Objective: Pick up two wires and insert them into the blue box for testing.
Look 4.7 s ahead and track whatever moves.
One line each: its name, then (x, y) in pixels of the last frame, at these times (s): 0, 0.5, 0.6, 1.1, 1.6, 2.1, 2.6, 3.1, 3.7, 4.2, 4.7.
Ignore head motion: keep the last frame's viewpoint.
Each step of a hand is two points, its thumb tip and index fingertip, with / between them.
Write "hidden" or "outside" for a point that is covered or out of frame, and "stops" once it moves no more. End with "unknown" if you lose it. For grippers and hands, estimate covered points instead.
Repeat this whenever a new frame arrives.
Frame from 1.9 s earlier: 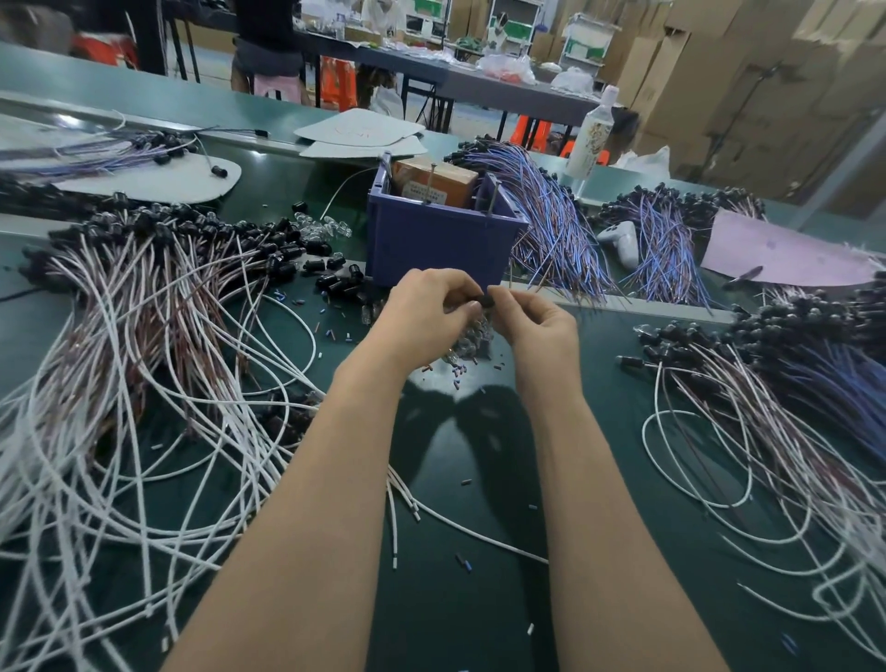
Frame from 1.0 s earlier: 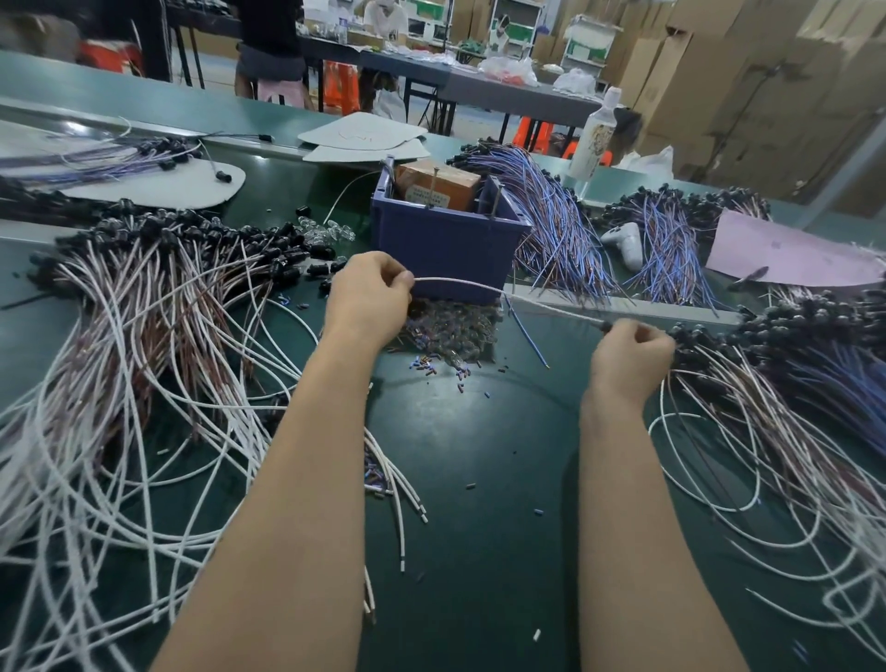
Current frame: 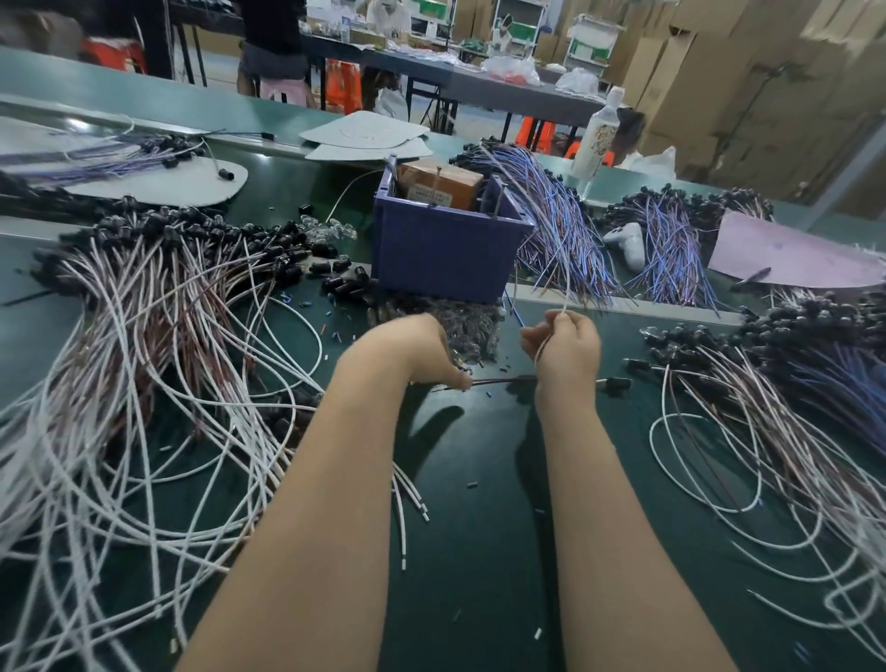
white and brown wire pair with black bulb socket: (537, 358) (535, 351) (519, 335) (475, 331) (438, 343) (416, 306) (463, 398) (471, 402) (474, 420) stops
left hand: (471, 379)/(441, 368) (464, 294)/(460, 315) (458, 252)/(462, 263) (487, 236)/(492, 240) (494, 265)/(502, 273) (392, 223)/(409, 214) (427, 197)/(437, 199) (427, 203)/(425, 202) (423, 214)/(428, 208) (429, 206)/(432, 202) (430, 206)/(431, 202)
right hand: (562, 321)/(546, 316) (582, 318)/(575, 301) (570, 308)/(568, 292) (502, 268)/(484, 296) (535, 221)/(515, 225) (555, 256)/(546, 239) (587, 272)/(581, 253) (509, 253)/(505, 235) (497, 252)/(492, 232) stops

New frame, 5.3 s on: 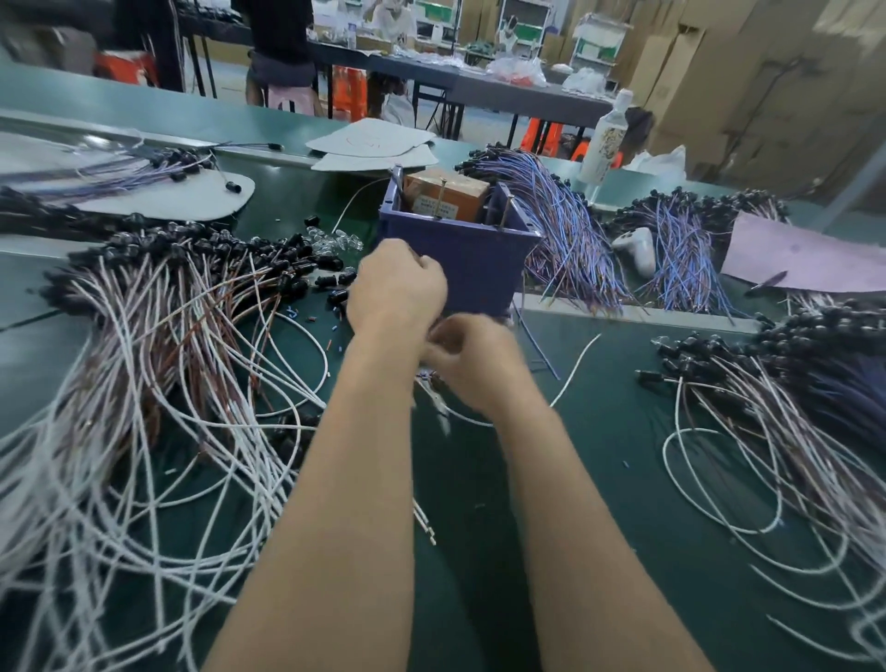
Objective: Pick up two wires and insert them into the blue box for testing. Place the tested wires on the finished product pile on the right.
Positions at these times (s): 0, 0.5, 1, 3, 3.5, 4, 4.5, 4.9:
white and brown wire pair with black bulb socket: (468, 420) (471, 313) outside hidden hidden hidden hidden hidden
white and brown wire pair with black bulb socket: hidden hidden hidden (339, 209) (555, 259) (508, 275) (469, 284) (523, 278)
left hand: (419, 259)/(412, 270) (475, 223)/(492, 261) (830, 307)/(840, 317) (263, 157)/(270, 148) (504, 255)/(509, 269) (469, 258)/(487, 270) (456, 231)/(478, 225) (492, 262)/(510, 289)
right hand: (418, 344)/(425, 346) (485, 277)/(484, 279) outside (305, 246)/(310, 243) (614, 244)/(615, 246) (520, 290)/(521, 285) (449, 337)/(440, 336) (547, 262)/(547, 261)

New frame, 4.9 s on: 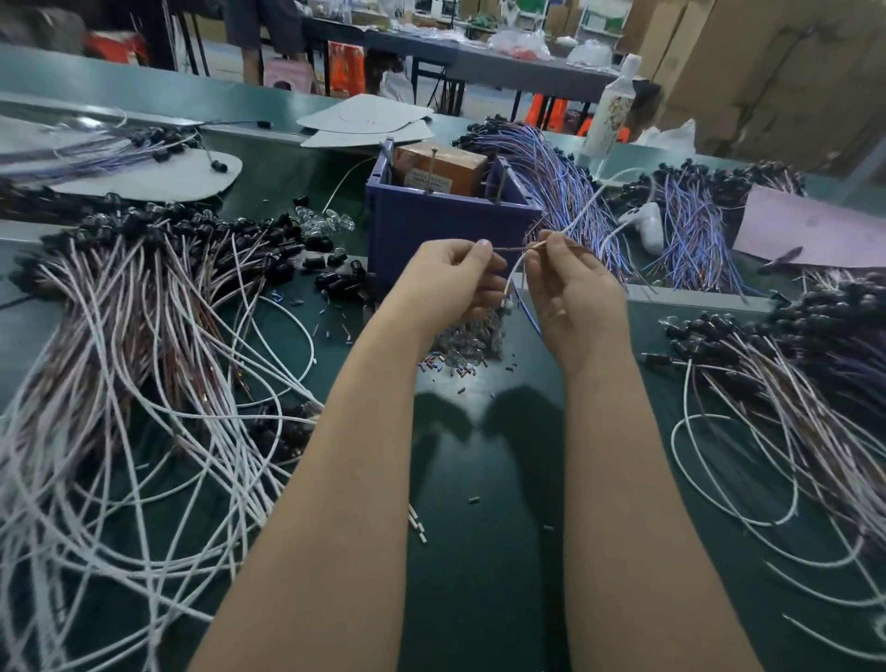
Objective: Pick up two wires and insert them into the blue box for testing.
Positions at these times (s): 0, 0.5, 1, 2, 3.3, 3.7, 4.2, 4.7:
white and brown wire pair with black bulb socket: (519, 255) (514, 264) (491, 281) (526, 264) (489, 345) (473, 344) stops
left hand: (486, 238)/(505, 267) (468, 263)/(485, 273) (473, 245)/(484, 251) (476, 265)/(483, 284) (443, 232)/(463, 248) (420, 228)/(415, 213) (421, 228)/(418, 210) (424, 230)/(423, 212)
right hand: (546, 237)/(546, 236) (541, 251)/(533, 250) (517, 260)/(509, 260) (568, 247)/(564, 249) (465, 263)/(464, 287) (500, 238)/(487, 243) (497, 231)/(494, 216) (497, 235)/(489, 220)

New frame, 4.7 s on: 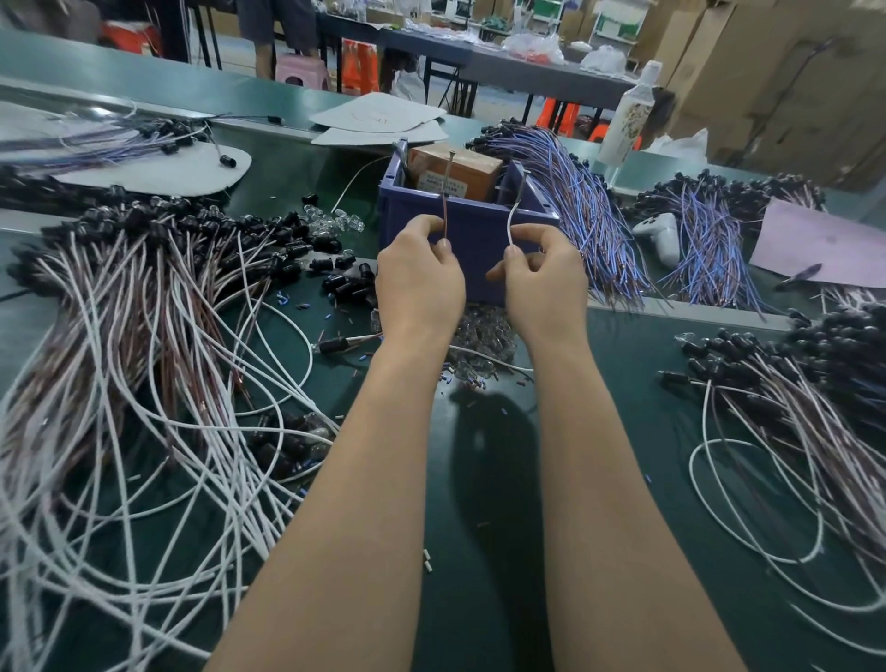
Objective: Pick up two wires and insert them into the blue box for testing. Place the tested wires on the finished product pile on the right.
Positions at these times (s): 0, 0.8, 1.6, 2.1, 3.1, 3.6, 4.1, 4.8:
white and brown wire pair with black bulb socket: (482, 355) (480, 354) (486, 356) (489, 356) (489, 355) (494, 357) (536, 387) (479, 394)
left hand: (437, 236)/(437, 217) (434, 237)/(435, 218) (439, 241)/(442, 226) (430, 248)/(425, 218) (440, 234)/(439, 202) (472, 286)/(483, 292) (405, 289)/(383, 319) (476, 265)/(489, 262)
right hand: (513, 244)/(506, 228) (512, 246)/(504, 229) (516, 249)/(506, 232) (524, 254)/(512, 234) (520, 249)/(508, 230) (598, 212)/(614, 205) (426, 328)/(430, 327) (504, 246)/(498, 247)

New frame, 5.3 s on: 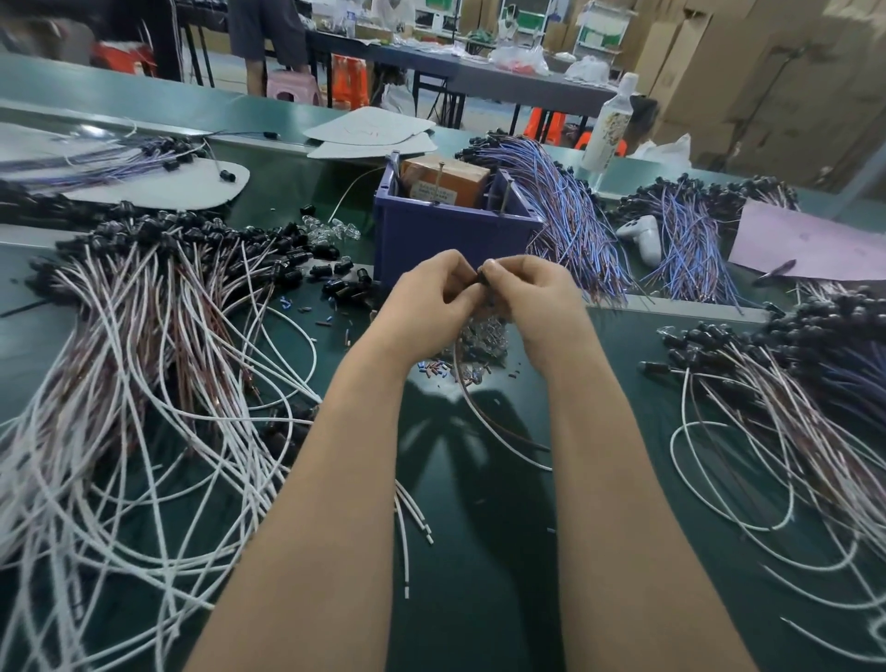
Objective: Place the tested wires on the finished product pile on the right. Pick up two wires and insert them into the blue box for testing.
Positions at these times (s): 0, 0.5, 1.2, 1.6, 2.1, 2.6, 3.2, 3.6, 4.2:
white and brown wire pair with black bulb socket: (471, 400) (455, 419) (458, 398) (450, 398) (445, 411) (436, 421) (435, 465) (504, 528) (513, 537)
small clear bulb: hidden hidden (467, 279) (469, 278) (487, 265) (482, 274) hidden hidden hidden
left hand: (481, 288)/(477, 292) (458, 275)/(457, 274) (456, 298)/(460, 283) (456, 298)/(471, 286) (477, 279)/(484, 273) (475, 286)/(483, 282) (422, 344)/(385, 329) (558, 458)/(519, 433) (498, 491)/(482, 464)
right hand: (485, 265)/(479, 276) (474, 313)/(464, 318) (475, 271)/(469, 258) (473, 265)/(471, 269) (491, 252)/(489, 256) (480, 264)/(476, 273) (539, 299)/(539, 315) (567, 388)/(583, 405) (646, 465)/(658, 442)

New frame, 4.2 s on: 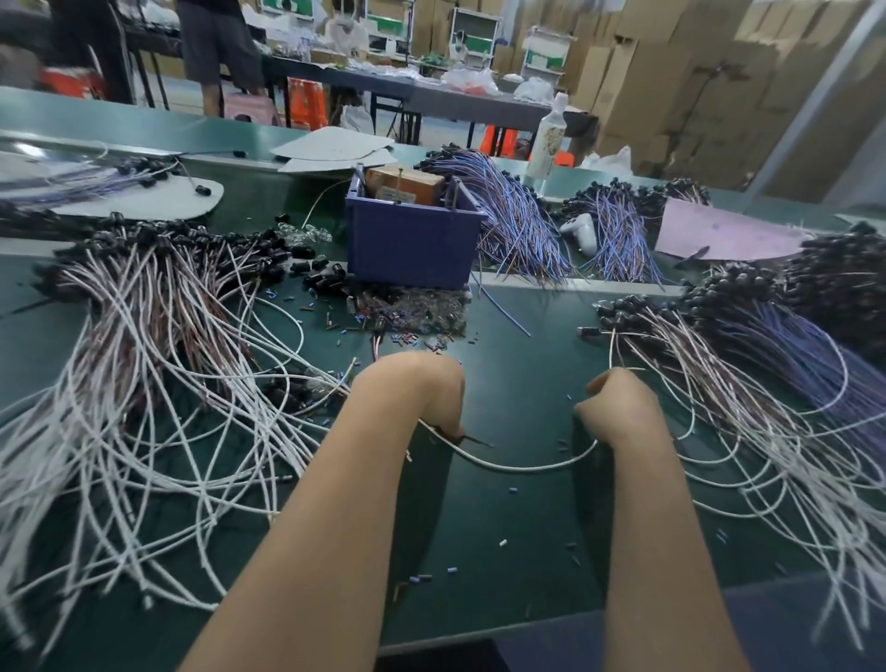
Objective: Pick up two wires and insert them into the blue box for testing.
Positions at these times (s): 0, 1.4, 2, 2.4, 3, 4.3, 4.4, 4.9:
white and brown wire pair with black bulb socket: (478, 461) (493, 381) (465, 342) (458, 370) (477, 353) (476, 308) (466, 334) (431, 358)
left hand: (464, 425)/(451, 411) (467, 367)/(460, 372) (456, 307)/(453, 316) (446, 366)/(437, 356) (476, 339)/(462, 347) (445, 299)/(456, 315) (421, 278)/(439, 291) (387, 221)/(402, 231)
right hand: (582, 402)/(592, 386) (573, 319)/(562, 310) (568, 255)/(565, 247) (574, 268)/(576, 258) (567, 293)/(570, 281) (582, 298)/(584, 291) (586, 290)/(584, 287) (473, 225)/(469, 228)

